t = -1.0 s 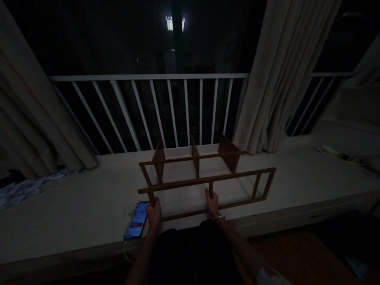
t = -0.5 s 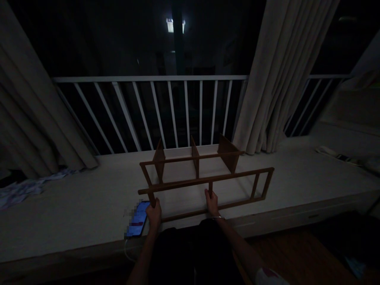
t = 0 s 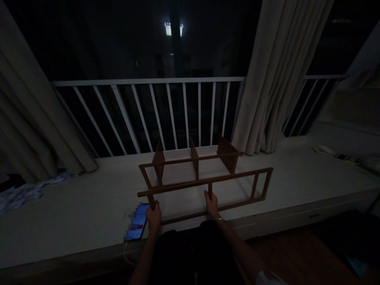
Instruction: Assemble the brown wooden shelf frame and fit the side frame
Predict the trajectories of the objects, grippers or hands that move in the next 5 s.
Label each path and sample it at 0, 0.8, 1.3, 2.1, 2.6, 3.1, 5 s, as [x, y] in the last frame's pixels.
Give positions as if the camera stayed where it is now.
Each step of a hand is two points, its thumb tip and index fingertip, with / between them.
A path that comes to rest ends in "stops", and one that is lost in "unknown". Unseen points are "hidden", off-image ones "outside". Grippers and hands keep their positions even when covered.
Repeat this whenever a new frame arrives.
brown wooden ladder-like side frame: [210, 196] [210, 196] [209, 196] [202, 184] [191, 172] [190, 171] [194, 170]
left hand: [158, 201]/[159, 210] [158, 200]/[158, 209] [157, 201]/[158, 210] [153, 186]/[154, 191] [150, 175]/[148, 181] [152, 172]/[142, 173] [158, 172]/[146, 172]
right hand: [207, 192]/[207, 197] [234, 199]/[237, 194] [251, 186]/[254, 184] [241, 179]/[244, 179] [226, 169]/[230, 171] [223, 168]/[226, 170] unknown

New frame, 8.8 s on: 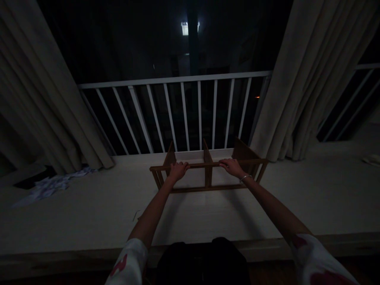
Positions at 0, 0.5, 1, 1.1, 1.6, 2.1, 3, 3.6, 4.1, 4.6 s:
brown wooden ladder-like side frame: [207, 177] [207, 178] [208, 177] [208, 177] [209, 177] [209, 177] [208, 177] [208, 178] [208, 178] [209, 190]
left hand: [189, 167]/[188, 165] [190, 167]/[187, 166] [190, 167]/[188, 166] [190, 167]/[188, 166] [191, 166]/[188, 166] [191, 166]/[188, 166] [191, 166]/[188, 166] [190, 170]/[190, 162] [185, 171]/[192, 165] [183, 189]/[189, 185]
right hand: [221, 165]/[220, 163] [221, 165]/[220, 163] [222, 165]/[221, 162] [222, 165]/[221, 163] [223, 165]/[221, 162] [223, 165]/[222, 163] [223, 165]/[222, 162] [222, 165]/[222, 161] [226, 170]/[220, 163] [237, 187]/[226, 183]

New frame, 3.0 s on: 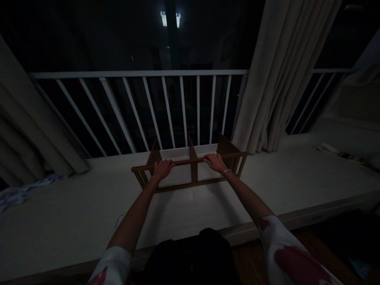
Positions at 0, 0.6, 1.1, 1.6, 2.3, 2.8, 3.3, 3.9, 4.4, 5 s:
brown wooden ladder-like side frame: [193, 173] [193, 174] [192, 174] [193, 186] [197, 207] [200, 209] [202, 209] [200, 207] stops
left hand: [174, 164]/[172, 164] [174, 168]/[174, 160] [169, 169]/[175, 162] [167, 188]/[173, 184] [173, 236]/[176, 228] [179, 237]/[181, 230] [182, 237]/[183, 230] [180, 237]/[181, 228] [178, 236]/[178, 230] [133, 230]/[120, 220]
right hand: [206, 161]/[206, 158] [205, 161]/[205, 157] [209, 165]/[203, 159] [219, 181]/[209, 177] [224, 224]/[216, 218] [227, 228]/[219, 222] [227, 227]/[221, 222] [225, 225]/[219, 221] stops

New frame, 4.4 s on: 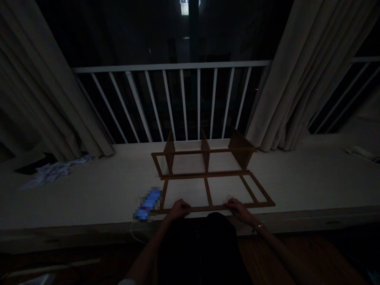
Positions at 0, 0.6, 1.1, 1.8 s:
left hand: [190, 212]/[190, 208] [153, 203]/[143, 193] [154, 204]/[143, 195] [148, 201]/[134, 199]

